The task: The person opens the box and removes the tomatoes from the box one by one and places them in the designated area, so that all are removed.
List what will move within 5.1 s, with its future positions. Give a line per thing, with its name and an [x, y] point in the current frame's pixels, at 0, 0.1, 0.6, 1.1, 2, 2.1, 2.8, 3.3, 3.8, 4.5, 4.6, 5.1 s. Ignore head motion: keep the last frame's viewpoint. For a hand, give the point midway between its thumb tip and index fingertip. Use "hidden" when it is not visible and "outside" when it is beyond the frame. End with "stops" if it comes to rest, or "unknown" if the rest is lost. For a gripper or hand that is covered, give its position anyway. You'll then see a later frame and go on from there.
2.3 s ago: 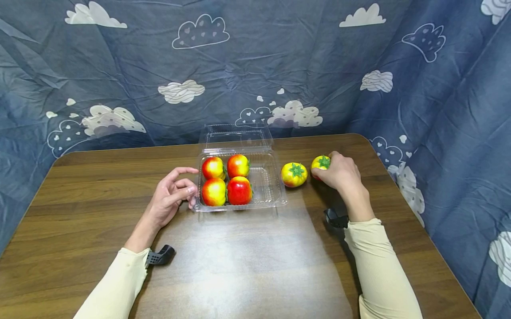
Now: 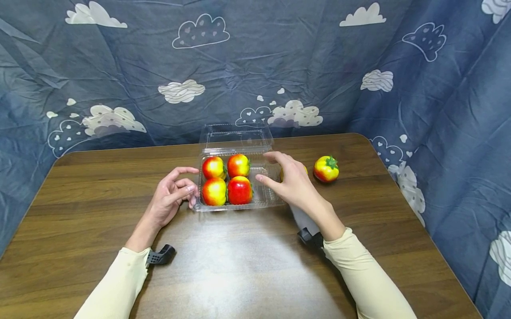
red and yellow tomato: [240, 191] [240, 191] [240, 191] [240, 191] [239, 190] [239, 190] [245, 183] [273, 159] [280, 156] [273, 160] [272, 160] [270, 164]
right hand: [268, 166] [266, 168] [255, 177] [249, 184] [248, 188] [248, 188] [255, 180] [281, 156] [289, 154] [280, 160] [279, 161] [274, 165]

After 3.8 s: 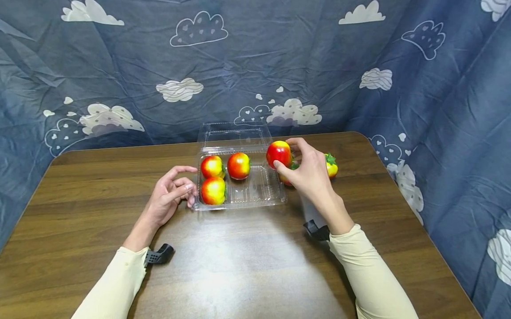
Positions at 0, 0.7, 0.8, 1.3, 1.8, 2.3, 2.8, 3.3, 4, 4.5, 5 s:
red and yellow tomato: [279, 155] [272, 159] [271, 159] [269, 163] [270, 161] [276, 158] [283, 154] [305, 145] [344, 139] [357, 141] [361, 147]
right hand: [288, 153] [279, 159] [278, 160] [273, 164] [273, 162] [281, 157] [287, 153] [309, 143] [346, 135] [361, 137] [365, 145]

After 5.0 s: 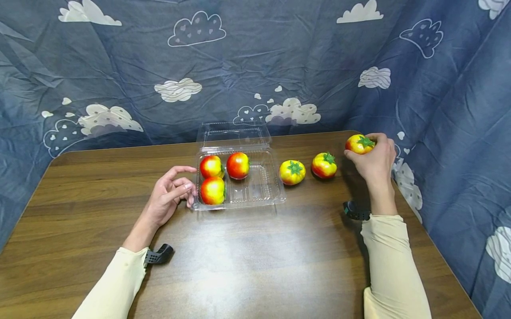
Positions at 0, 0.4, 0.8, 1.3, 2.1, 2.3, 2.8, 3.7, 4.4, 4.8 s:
red and yellow tomato: [359, 146] [356, 155] [354, 159] stops
right hand: [364, 144] [361, 153] [358, 157] [363, 143] [348, 138] [338, 139] [314, 141] [274, 155] [259, 166] [254, 169]

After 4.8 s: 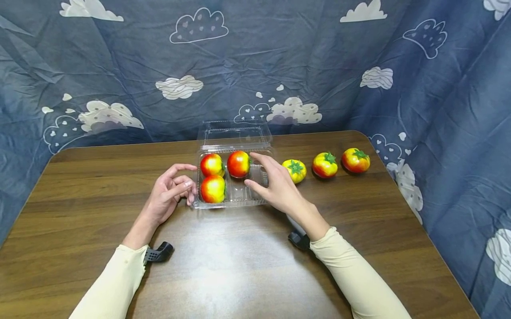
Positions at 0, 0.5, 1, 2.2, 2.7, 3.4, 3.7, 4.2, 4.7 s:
red and yellow tomato: [239, 164] [239, 164] [237, 165] [235, 174] [236, 171] [264, 171] [288, 171] [307, 173] [307, 180]
right hand: [255, 167] [251, 167] [247, 166] [242, 174] [243, 171] [269, 170] [292, 172] [313, 174] [313, 181]

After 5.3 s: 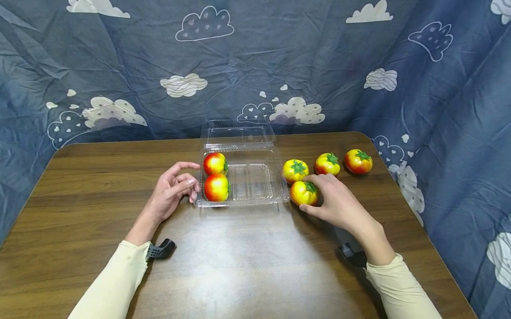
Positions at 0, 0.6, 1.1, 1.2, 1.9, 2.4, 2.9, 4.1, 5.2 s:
right hand: [309, 193] [307, 195] [307, 190] [308, 187] [304, 178] [281, 175] [247, 165] [221, 174] [219, 183]

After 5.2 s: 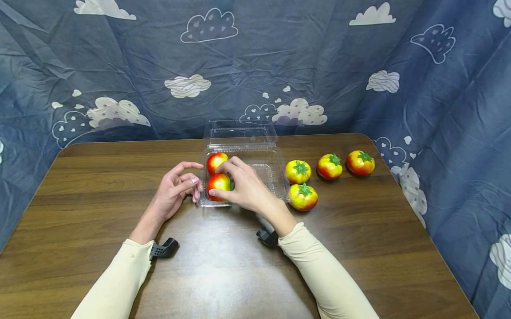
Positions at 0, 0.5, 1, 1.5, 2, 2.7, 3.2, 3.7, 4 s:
red and yellow tomato: [220, 187] [219, 186] [221, 180] [226, 170] [235, 168] [287, 168] [315, 173] [338, 177] [337, 181]
right hand: [222, 183] [223, 185] [224, 177] [230, 169] [242, 167] [287, 166] [316, 172] [339, 174] [339, 178]

